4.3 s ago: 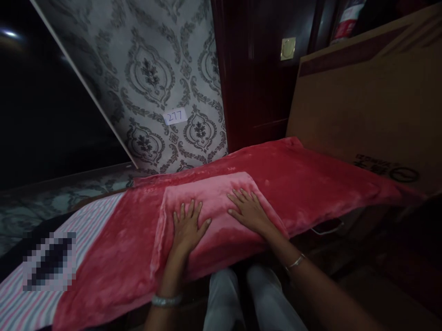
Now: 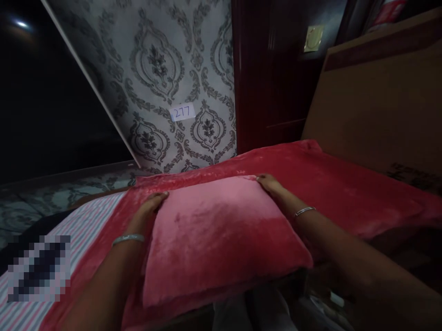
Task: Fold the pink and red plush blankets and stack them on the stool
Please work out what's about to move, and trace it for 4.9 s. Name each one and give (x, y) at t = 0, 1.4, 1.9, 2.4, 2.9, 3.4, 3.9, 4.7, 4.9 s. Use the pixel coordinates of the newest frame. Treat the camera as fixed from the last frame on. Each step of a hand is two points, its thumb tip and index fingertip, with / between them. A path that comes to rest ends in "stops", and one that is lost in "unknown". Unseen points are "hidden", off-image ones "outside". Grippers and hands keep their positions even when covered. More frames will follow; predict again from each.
left hand: (173, 191)/(169, 192) (212, 198)/(206, 187) (191, 199)/(185, 191) (188, 198)/(182, 191) (190, 213)/(185, 201) (192, 213)/(185, 201) (199, 237)/(195, 215) (189, 278)/(187, 243) (176, 289)/(181, 253)
right hand: (254, 179)/(252, 177) (234, 185)/(234, 175) (229, 197)/(230, 186) stops

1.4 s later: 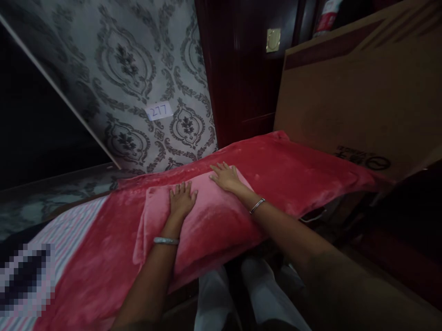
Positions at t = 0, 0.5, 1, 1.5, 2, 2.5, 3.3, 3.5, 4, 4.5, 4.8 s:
left hand: (195, 192)/(189, 183) (175, 195)/(169, 189) (173, 194)/(166, 189) (175, 207)/(170, 198) (176, 207)/(170, 197) (183, 226)/(180, 208) (177, 262)/(173, 233) (166, 275)/(168, 243) (143, 281)/(163, 246) (149, 284)/(162, 248) (178, 252)/(178, 227)
right hand: (214, 178)/(214, 168) (211, 189)/(211, 179) stops

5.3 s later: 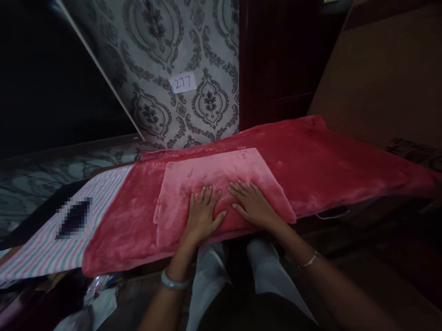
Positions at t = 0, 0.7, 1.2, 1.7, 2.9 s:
left hand: (222, 212)/(220, 192) (191, 210)/(183, 195) (188, 209)/(175, 193) (190, 211)/(179, 196) (162, 210)/(156, 202)
right hand: (234, 205)/(227, 190) (234, 205)/(226, 190) (234, 205)/(226, 190) (233, 204)/(226, 189) (276, 190)/(276, 175)

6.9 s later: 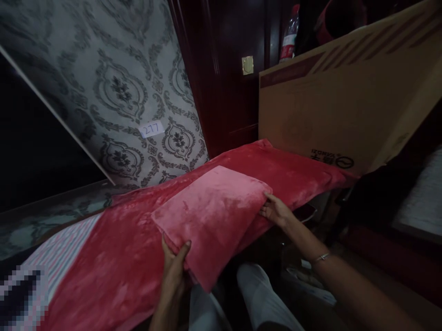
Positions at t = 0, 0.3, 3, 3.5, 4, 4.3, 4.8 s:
pink plush blanket: (213, 216) (197, 231) hidden outside hidden hidden hidden

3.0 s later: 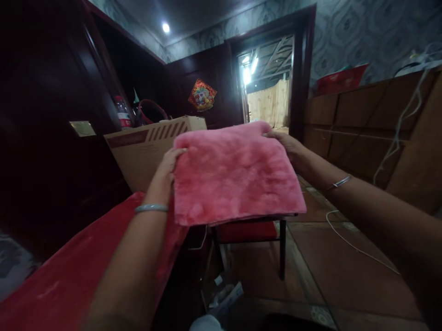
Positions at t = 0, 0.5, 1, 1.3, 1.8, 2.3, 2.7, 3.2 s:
pink plush blanket: (236, 175) (247, 185) (254, 183) (255, 184) (253, 185) (259, 192) (259, 192) hidden
left hand: (188, 155)/(191, 153) (211, 165)/(206, 162) (217, 165)/(209, 163) (216, 174)/(201, 167) (210, 183)/(200, 173) (122, 293)/(122, 280) outside outside

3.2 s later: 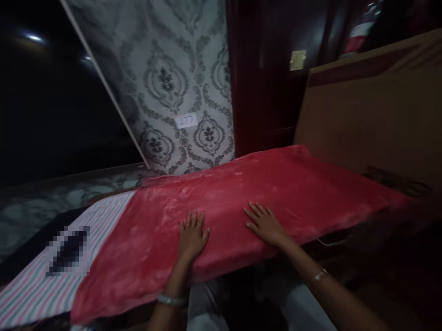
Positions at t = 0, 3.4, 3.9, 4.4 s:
red plush blanket: (228, 211) (229, 195) (232, 196) (231, 202)
left hand: (206, 228)/(202, 213) (137, 195)/(132, 198) (125, 207)/(122, 211) (123, 218)/(118, 221)

